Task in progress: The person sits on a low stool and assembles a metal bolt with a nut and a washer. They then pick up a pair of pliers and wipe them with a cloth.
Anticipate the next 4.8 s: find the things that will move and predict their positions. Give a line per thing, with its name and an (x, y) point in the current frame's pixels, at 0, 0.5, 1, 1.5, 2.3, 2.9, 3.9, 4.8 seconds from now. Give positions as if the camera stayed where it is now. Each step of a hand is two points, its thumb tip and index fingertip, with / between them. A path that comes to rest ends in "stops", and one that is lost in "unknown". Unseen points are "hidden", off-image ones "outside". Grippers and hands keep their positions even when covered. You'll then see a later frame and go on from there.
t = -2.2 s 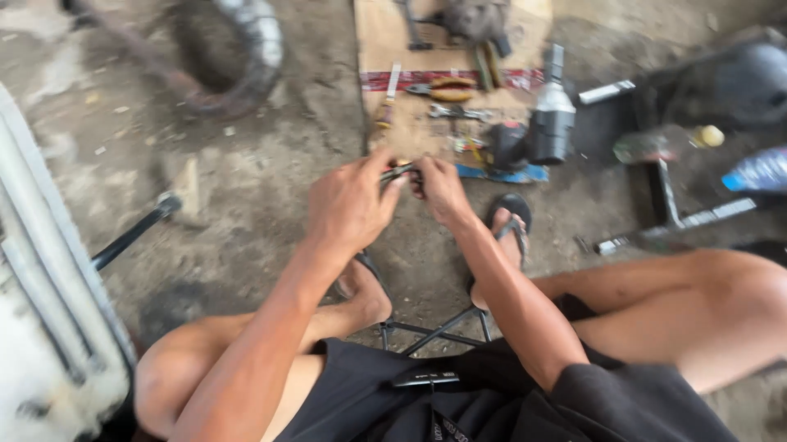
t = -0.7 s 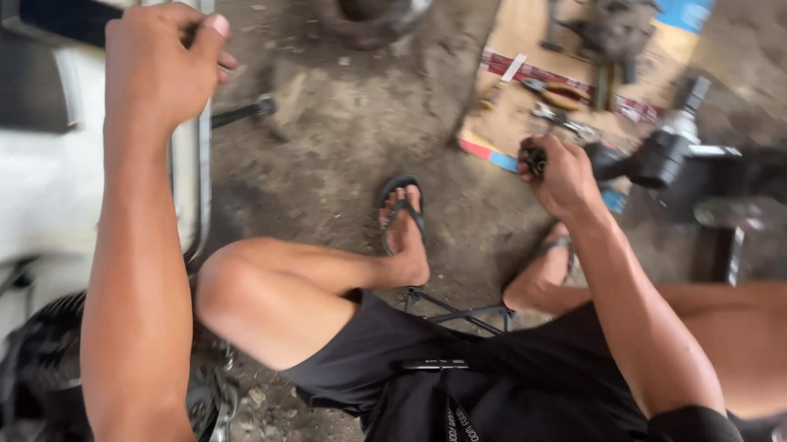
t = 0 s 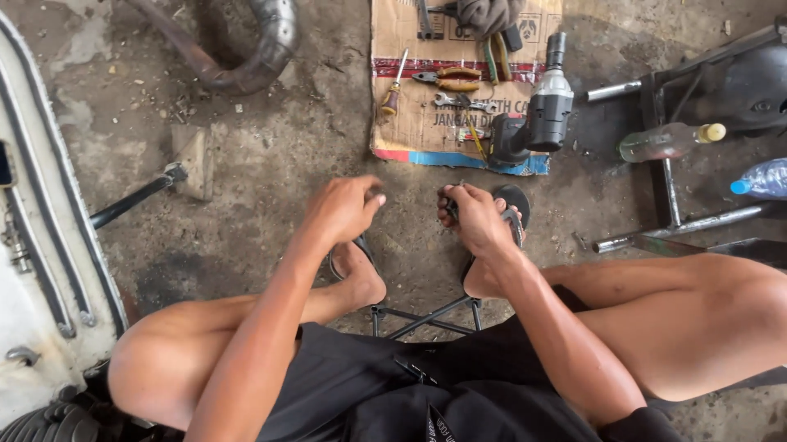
bunch of dark metal bolts and nuts: (450, 206) (467, 203) (447, 199) (452, 196) (470, 179) (509, 173) (532, 170) (473, 187)
left hand: (379, 197)/(380, 187) (412, 201)/(412, 191) (415, 202)/(415, 194) (417, 202)/(418, 191) (435, 153)/(428, 158) (460, 147)/(465, 147) (481, 148)/(492, 156) (393, 133)/(407, 143)
right hand: (447, 185)/(440, 194) (463, 184)/(455, 193) (445, 185)/(438, 194) (448, 182)/(441, 190) (469, 164)/(461, 172) (517, 149)/(503, 153) (563, 142)/(518, 141) (488, 163)/(460, 171)

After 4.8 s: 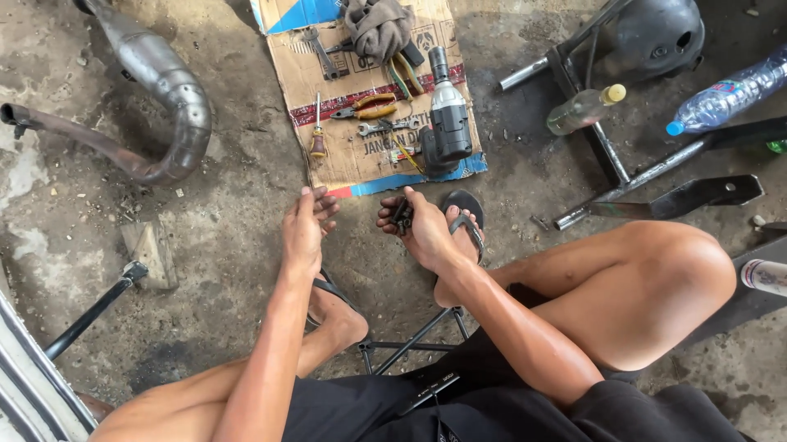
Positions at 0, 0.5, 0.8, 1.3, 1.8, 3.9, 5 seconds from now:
bunch of dark metal bolts and nuts: (401, 214) (403, 213) (406, 205) (405, 210) (323, 51) outside outside
left hand: (307, 187)/(327, 190) (359, 186)/(364, 189) (366, 191)/(390, 203) (345, 197)/(361, 198) (265, 95)/(264, 108) unknown
right hand: (407, 187)/(384, 202) (407, 187)/(389, 201) (409, 181)/(390, 196) (404, 185)/(391, 200) (320, 63)/(328, 78) outside outside

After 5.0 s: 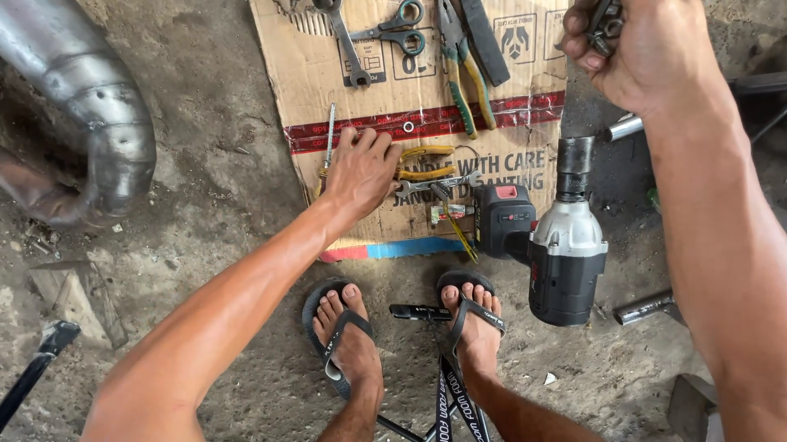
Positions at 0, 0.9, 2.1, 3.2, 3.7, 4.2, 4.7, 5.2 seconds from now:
bunch of dark metal bolts and nuts: (605, 25) (599, 49) outside (515, 2) stops
grey cloth rag: hidden hidden outside outside (344, 0) (294, 137) (289, 298) (291, 300)
pliers with green and yellow handles: (460, 64) (460, 64) (460, 64) (469, 63) (481, 18) outside (377, 150) (353, 161)
left hand: (387, 174)/(390, 153) (397, 124)/(385, 107) (352, 90)/(342, 73) outside unknown
right hand: outside (601, 2)/(586, 27) (505, 3)/outside (473, 92)/(488, 64) (507, 33)/(509, 18) (412, 114)/(429, 77) (357, 290)/(358, 262) (337, 270)/(340, 249)

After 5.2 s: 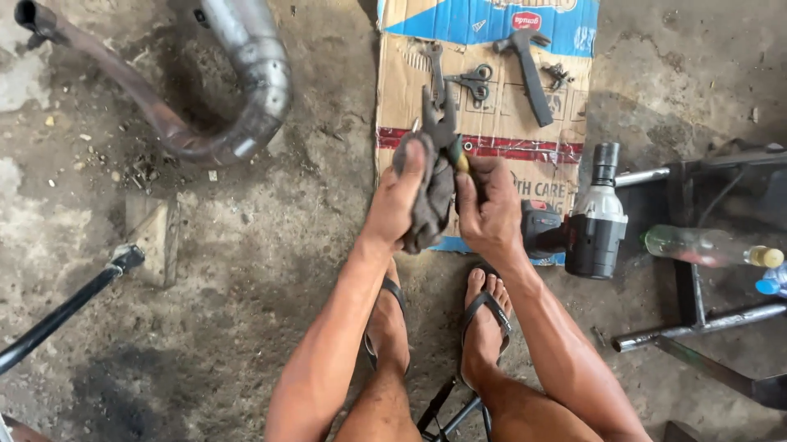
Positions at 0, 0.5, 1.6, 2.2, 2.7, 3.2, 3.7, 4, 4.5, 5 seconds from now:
grey cloth rag: (428, 184) (474, 172) (408, 206) (417, 157) (448, 147) (455, 134) (453, 148) (427, 135) (443, 156) (447, 174)
pliers with green and yellow handles: (448, 135) (506, 126) (568, 76) (439, 141) (493, 160) (485, 129) (478, 126) (450, 122) (457, 127) (465, 127)
left hand: (431, 146)/(444, 156) (486, 155)/(493, 180) (393, 171)/(422, 177) (433, 148)/(449, 156) (461, 138)/(459, 145) (466, 142)/(473, 152) (449, 165)/(462, 146) (461, 146)/(439, 126) (443, 155)/(453, 179) (467, 172)/(462, 194)
right hand: (461, 172)/(463, 161) (518, 171)/(517, 159) (579, 114)/(570, 112) (472, 163)/(465, 138) (478, 167)/(485, 129) (487, 164)/(496, 132) (488, 159)/(489, 119) (476, 161)/(470, 129) (485, 168)/(479, 155) (485, 157)/(477, 152)

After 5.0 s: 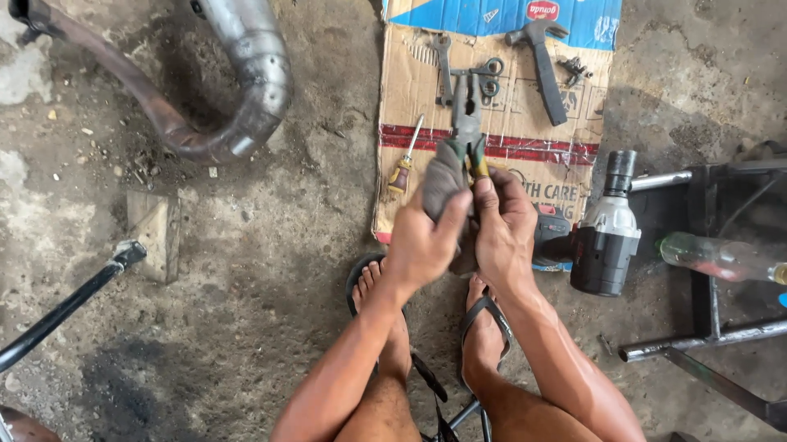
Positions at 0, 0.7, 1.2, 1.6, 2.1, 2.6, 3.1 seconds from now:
grey cloth rag: (445, 190) (442, 169) (446, 174) (456, 147) (441, 148) (426, 165) (434, 202)
pliers with green and yellow handles: (467, 138) (477, 134) (473, 130) (489, 113) (470, 126) (453, 141) (466, 122)
left hand: (466, 190)/(461, 209) (467, 172)/(449, 173) (472, 182)/(461, 184) (483, 170)/(466, 166) (471, 154)/(460, 159) (454, 165)/(437, 168) (451, 212)/(437, 209)
right hand: (487, 171)/(479, 164) (491, 180)/(491, 174) (491, 172)/(485, 168) (499, 167)/(491, 162) (486, 173)/(480, 170) (463, 188)/(461, 181) (478, 161)/(471, 163)

